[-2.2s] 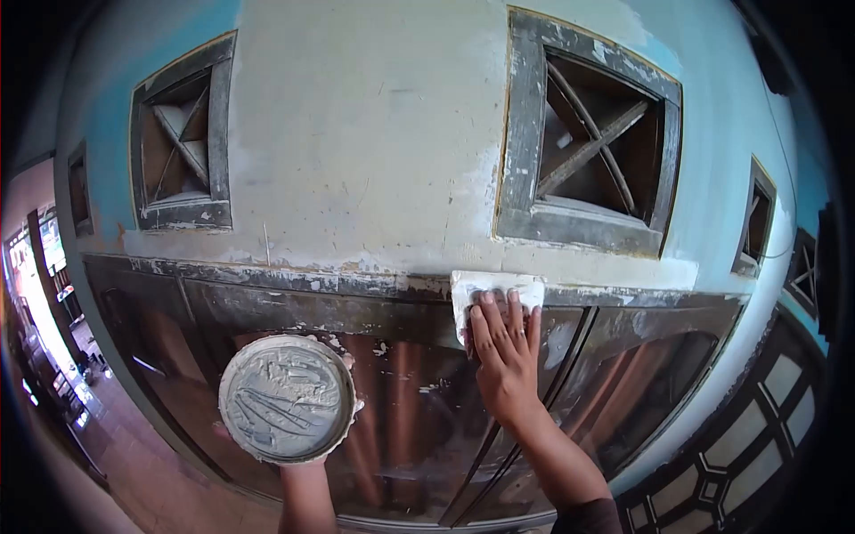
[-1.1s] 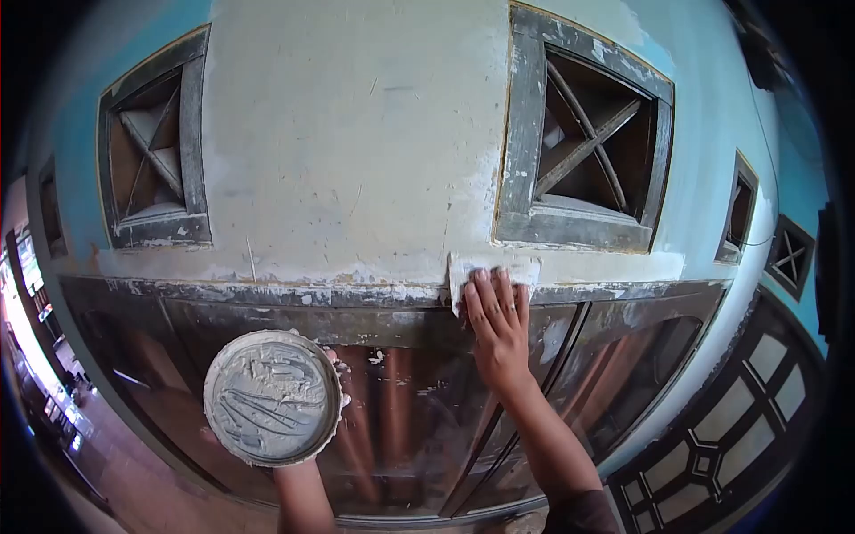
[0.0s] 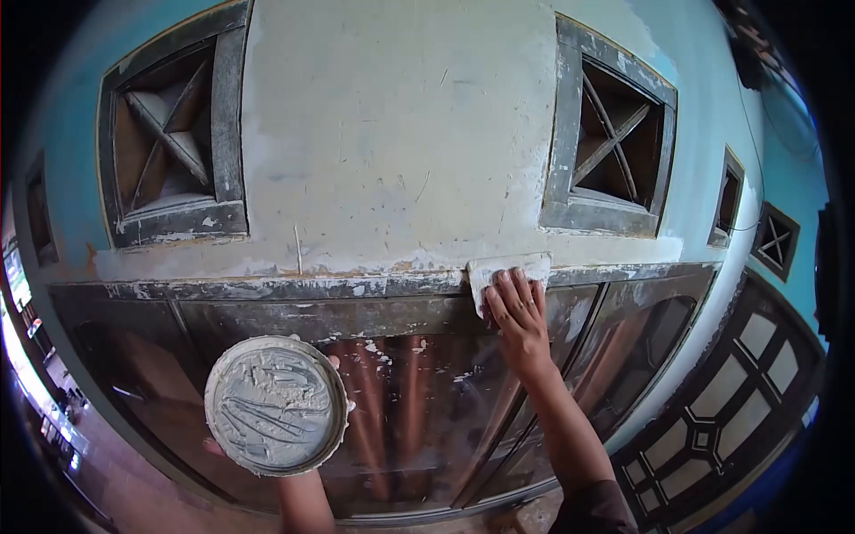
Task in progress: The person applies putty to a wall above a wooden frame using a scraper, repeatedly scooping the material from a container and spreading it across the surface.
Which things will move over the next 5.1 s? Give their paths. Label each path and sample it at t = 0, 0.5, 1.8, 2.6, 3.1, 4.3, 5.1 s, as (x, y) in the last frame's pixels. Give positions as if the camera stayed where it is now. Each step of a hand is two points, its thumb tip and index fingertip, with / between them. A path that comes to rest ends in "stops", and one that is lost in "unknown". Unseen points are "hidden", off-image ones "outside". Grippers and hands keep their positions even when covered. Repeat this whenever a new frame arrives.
round putty container: (275, 405) (352, 425) (400, 434) (418, 434) (410, 426) (378, 415) (373, 422)
putty-covered red scraper: (509, 286) (496, 364) (458, 402) (456, 401) (478, 402) (509, 271) (499, 285)
left hand: (206, 420)/(271, 342) (282, 459)/(338, 350) (385, 497)/(358, 386) (394, 473)/(404, 382) (348, 446)/(393, 376) (303, 425)/(372, 359) (300, 431)/(375, 368)
right hand: (501, 314)/(490, 288) (523, 382)/(518, 343) (464, 373)/(457, 371) (458, 373)/(453, 364) (485, 385)/(480, 363) (497, 304)/(478, 276) (486, 316)/(470, 290)

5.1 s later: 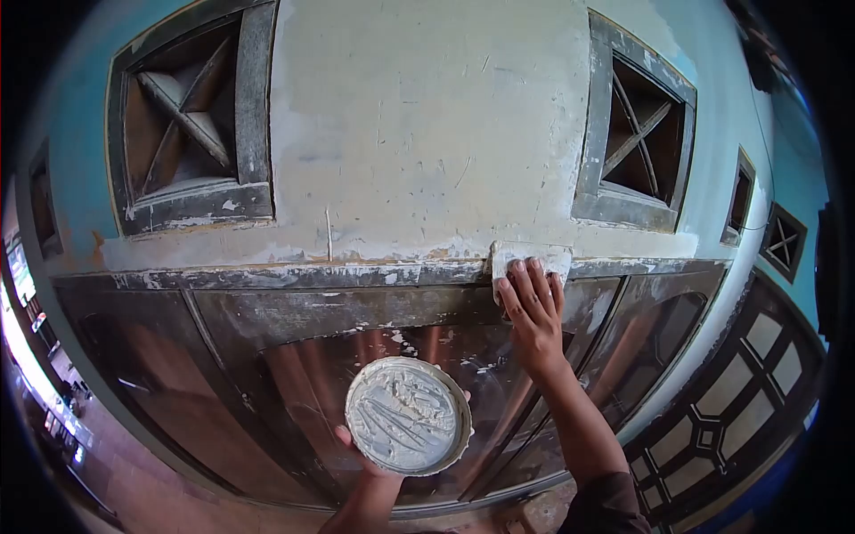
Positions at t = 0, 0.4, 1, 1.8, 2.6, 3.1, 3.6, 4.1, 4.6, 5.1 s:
round putty container: (407, 415) (407, 419) (393, 423) (231, 415) (257, 416) (266, 416) (283, 422) (331, 434) (367, 425) (458, 417)
putty-covered red scraper: (530, 275) (520, 274) (529, 284) (530, 273) (537, 264) (535, 262) (534, 269) (523, 286) (534, 294) (577, 372)
left hand: (332, 427)/(408, 359) (331, 429)/(399, 363) (313, 437)/(395, 370) (174, 452)/(214, 355) (192, 455)/(237, 353) (206, 443)/(256, 350) (216, 461)/(273, 360) (249, 468)/(309, 366) (280, 469)/(339, 365) (383, 455)/(446, 369)
right hand: (516, 306)/(503, 280) (507, 302)/(491, 278) (517, 310)/(505, 290) (516, 301)/(501, 278) (522, 296)/(510, 268) (522, 292)/(508, 265) (523, 299)/(508, 274) (509, 316)/(492, 291) (525, 328)/(515, 303) (588, 364)/(580, 355)

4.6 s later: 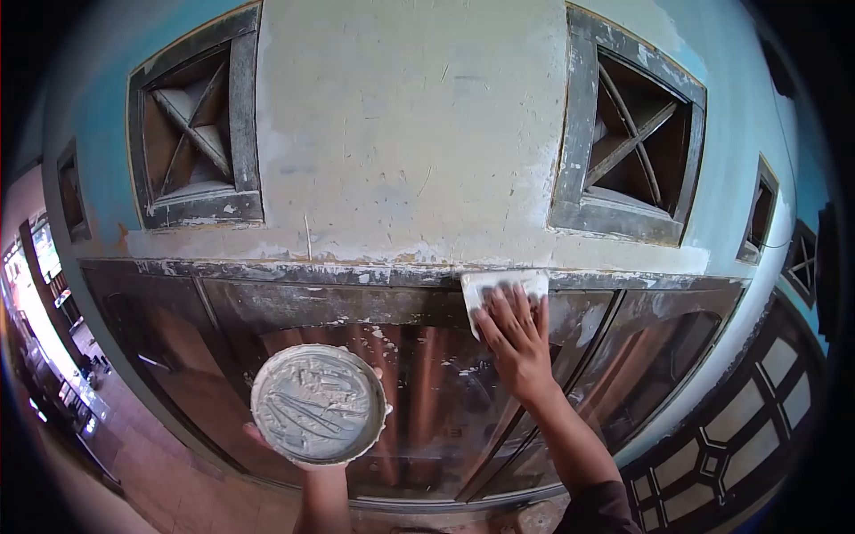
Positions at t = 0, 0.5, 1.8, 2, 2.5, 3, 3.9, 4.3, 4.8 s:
round putty container: (318, 405) (408, 413) (469, 435) (464, 436) (455, 430) (446, 423) (339, 375) (319, 378) (298, 378)
putty-covered red scraper: (505, 303) (542, 387) (507, 405) (504, 405) (495, 409) (503, 406) (469, 272) (469, 287) (455, 292)
left hand: (241, 429)/(300, 350) (330, 434)/(406, 366) (436, 459)/(454, 388) (416, 454)/(444, 401) unknown
right hand: (494, 335)/(482, 310) (555, 380)/(550, 370) (511, 384)/(506, 379) (506, 384)/(500, 378) (496, 384)/(491, 380) (507, 386)/(502, 379) (451, 307)/(436, 277) (448, 315)/(436, 294) (433, 318)/(421, 302)

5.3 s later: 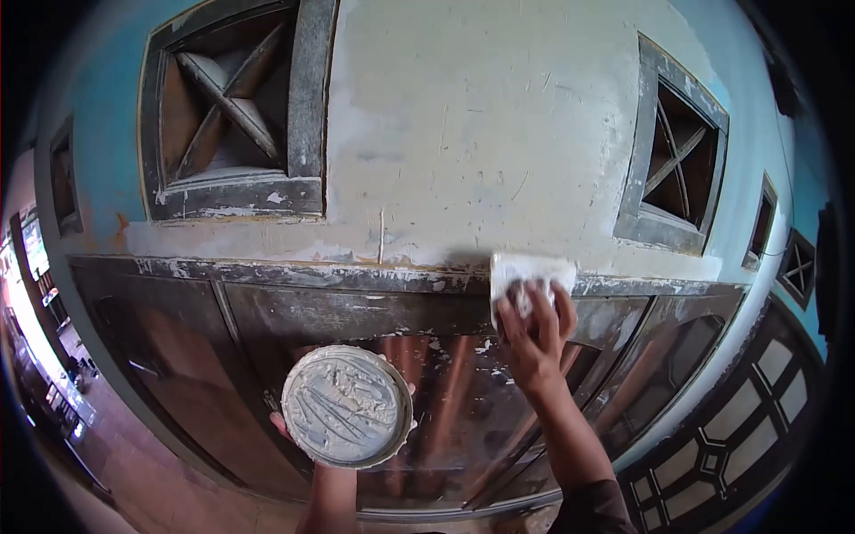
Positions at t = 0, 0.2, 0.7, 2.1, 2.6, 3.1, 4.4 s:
round putty container: (346, 406) (340, 404) (283, 411) (308, 422) (338, 429) (438, 436) (533, 434)
putty-covered red scraper: (532, 292) (519, 288) (510, 295) (518, 302) (514, 358) (528, 425) (570, 402)
left hand: (274, 412)/(332, 350) (260, 409)/(339, 344) (210, 416)/(283, 348) (232, 430)/(305, 362) (264, 442)/(354, 377) (369, 460)/(417, 398) (473, 446)/(516, 397)
right hand: (501, 316)/(499, 300) (492, 312)/(486, 292) (488, 323)/(478, 304) (486, 327)/(488, 309) (511, 381)/(514, 355) (538, 405)/(530, 393) (576, 383)/(567, 375)

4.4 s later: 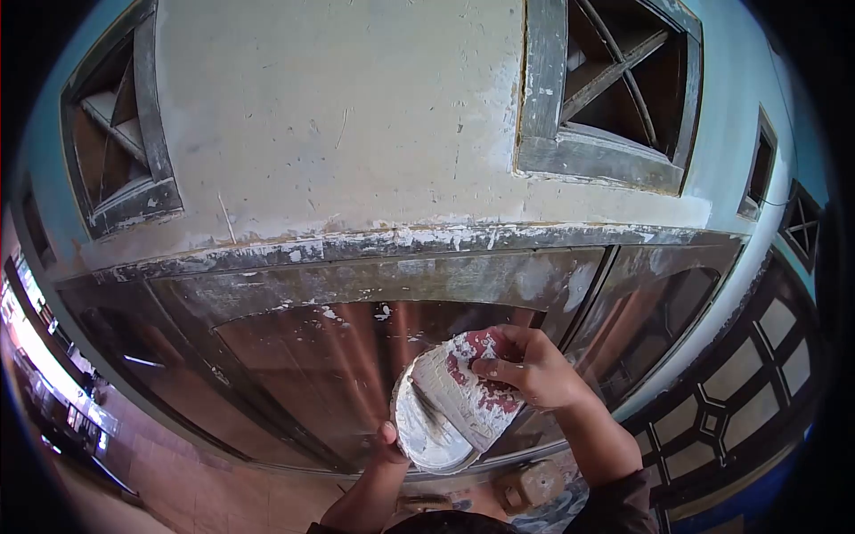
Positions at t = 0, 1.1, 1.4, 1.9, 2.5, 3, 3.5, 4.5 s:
round putty container: (438, 417) (402, 393) (371, 388) (287, 365) (225, 383) (217, 380) (224, 388) (200, 388)
putty-covered red scraper: (469, 388) (486, 380) (444, 384) (340, 361) (275, 248) (284, 228) (297, 237) (343, 232)
left hand: (361, 426)/(422, 372) (323, 398)/(377, 345) (292, 394)/(349, 332) (216, 370)/(262, 319) (170, 386)/(223, 328) (165, 389)/(213, 331) (169, 397)/(210, 342) (151, 395)/(196, 337)
right hand: (474, 366)/(469, 352) (498, 370)/(497, 356) (464, 373)/(459, 360) (350, 372)/(351, 362) (273, 295)/(250, 262) (275, 279)/(253, 244) (291, 283)/(268, 251) (342, 281)/(313, 249)

